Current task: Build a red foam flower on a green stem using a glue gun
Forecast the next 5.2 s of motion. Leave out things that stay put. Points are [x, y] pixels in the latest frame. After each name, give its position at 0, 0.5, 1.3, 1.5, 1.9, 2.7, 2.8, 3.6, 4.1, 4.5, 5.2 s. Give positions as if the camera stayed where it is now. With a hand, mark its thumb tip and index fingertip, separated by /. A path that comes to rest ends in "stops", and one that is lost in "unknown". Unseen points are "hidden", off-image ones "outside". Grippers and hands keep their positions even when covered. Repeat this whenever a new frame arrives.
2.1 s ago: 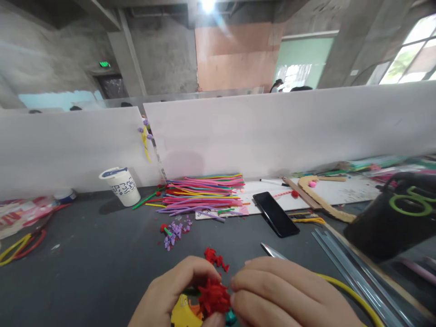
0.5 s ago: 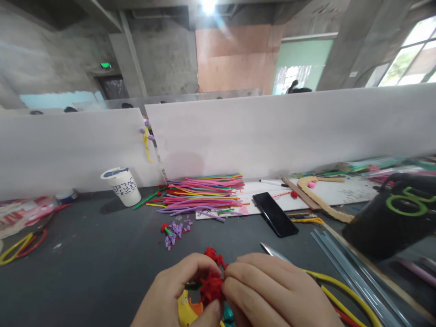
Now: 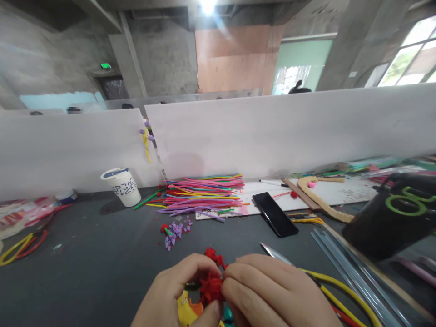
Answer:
red foam flower on green stem: [211, 290] [214, 287] [169, 256] [170, 259] [172, 260] [189, 275] [191, 278] [192, 281] [197, 290] [193, 279] [194, 282]
right hand: [238, 280]/[222, 297] [243, 279]/[228, 286] [207, 273]/[209, 272] [196, 277]/[198, 274] [196, 286]/[191, 272] [208, 268]/[203, 272] [207, 275]/[203, 280] [205, 275]/[199, 284] [212, 262]/[208, 268] [206, 285]/[201, 285] [235, 239]/[242, 259]

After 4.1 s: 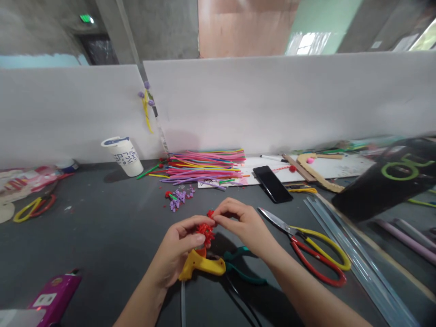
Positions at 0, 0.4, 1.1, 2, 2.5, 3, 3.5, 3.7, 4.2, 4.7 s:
red foam flower on green stem: [204, 233] [200, 226] [202, 228] [207, 233] [207, 231] [206, 233] [207, 233] [206, 233] [205, 229] [208, 224]
right hand: [217, 215]/[213, 219] [213, 230]/[208, 230] [239, 197]/[244, 212] [230, 223]/[226, 232] [219, 233]/[213, 240] [217, 234]/[211, 236] [218, 227]/[217, 236] [217, 226]/[216, 236] [221, 221]/[215, 225] [226, 216]/[220, 221]

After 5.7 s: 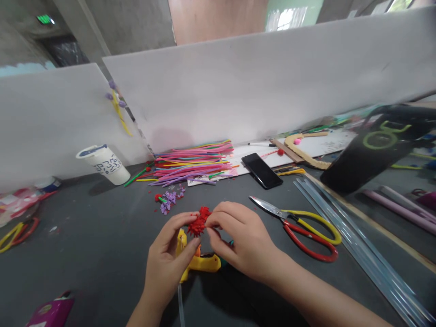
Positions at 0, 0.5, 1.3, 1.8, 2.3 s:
red foam flower on green stem: [197, 226] [197, 226] [197, 228] [208, 245] [185, 233]
left hand: [197, 236]/[197, 220] [197, 236]/[198, 220] [199, 234]/[200, 221] [208, 251]/[215, 235] [186, 240]/[188, 219]
right hand: [211, 226]/[206, 234] [208, 225]/[205, 233] [216, 213]/[216, 220] [215, 224]/[212, 230] [241, 274]/[222, 262]

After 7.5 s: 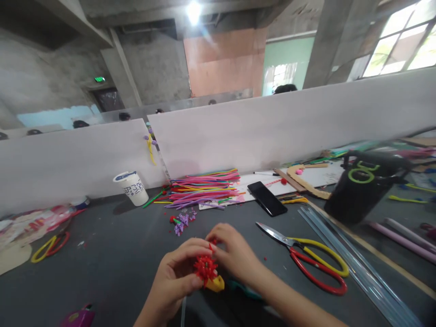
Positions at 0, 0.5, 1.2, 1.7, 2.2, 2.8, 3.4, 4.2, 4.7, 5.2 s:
red foam flower on green stem: [205, 268] [222, 265] [232, 235] [229, 235] [229, 234] [229, 233] [230, 235] [229, 234] [217, 237] [222, 251]
left hand: [204, 280]/[209, 255] [220, 277]/[225, 252] [231, 248]/[235, 228] [232, 246]/[234, 227] [233, 246]/[235, 227] [231, 242]/[233, 226] [232, 246]/[234, 226] [231, 244]/[235, 228] [215, 234]/[219, 226] [223, 245]/[227, 241]
right hand: [210, 239]/[206, 243] [233, 245]/[231, 250] [247, 227]/[246, 233] [242, 230]/[236, 237] [243, 229]/[237, 240] [243, 227]/[238, 241] [245, 230]/[240, 241] [241, 230]/[237, 246] [240, 226]/[236, 232] [234, 238]/[230, 241]

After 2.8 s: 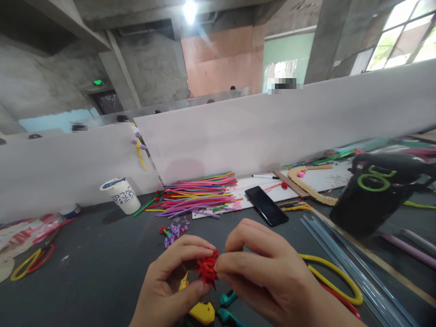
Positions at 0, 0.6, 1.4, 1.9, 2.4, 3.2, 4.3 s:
red foam flower on green stem: [208, 269] [209, 273] [209, 269] [200, 265] [209, 278] [211, 284] [211, 278]
left hand: [212, 279]/[215, 258] [213, 285]/[215, 260] [212, 280]/[217, 261] [196, 263]/[204, 249] [209, 272]/[216, 264] [211, 272]/[217, 273] [213, 289]/[218, 268]
right hand: [225, 264]/[219, 282] [227, 269]/[222, 282] [222, 267]/[218, 286] [227, 252]/[221, 261] [224, 261]/[219, 265] [223, 273]/[217, 277] [224, 277]/[222, 289]

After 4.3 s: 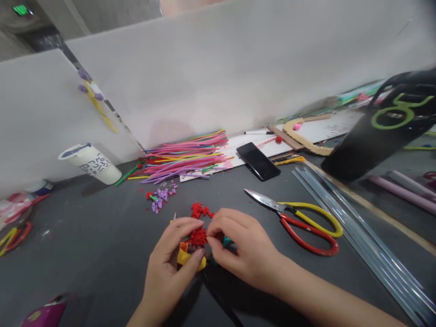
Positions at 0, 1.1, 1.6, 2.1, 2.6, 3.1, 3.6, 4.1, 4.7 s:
red foam flower on green stem: [198, 237] [196, 228] [197, 228] [193, 224] [175, 216] [190, 230] [196, 233] [190, 231] [196, 235]
left hand: [201, 246]/[205, 227] [197, 239]/[198, 217] [198, 237]/[198, 217] [194, 235]/[192, 216] [171, 219]/[174, 207] [191, 234]/[191, 217] [199, 240]/[197, 220] [190, 237]/[191, 221] [191, 236]/[195, 226]
right hand: [212, 234]/[211, 247] [212, 231]/[207, 236] [213, 228]/[207, 230] [213, 225]/[216, 229] [246, 179]/[254, 196] [207, 239]/[204, 230] [211, 238]/[201, 241] [238, 197]/[236, 208] [207, 232]/[200, 219]

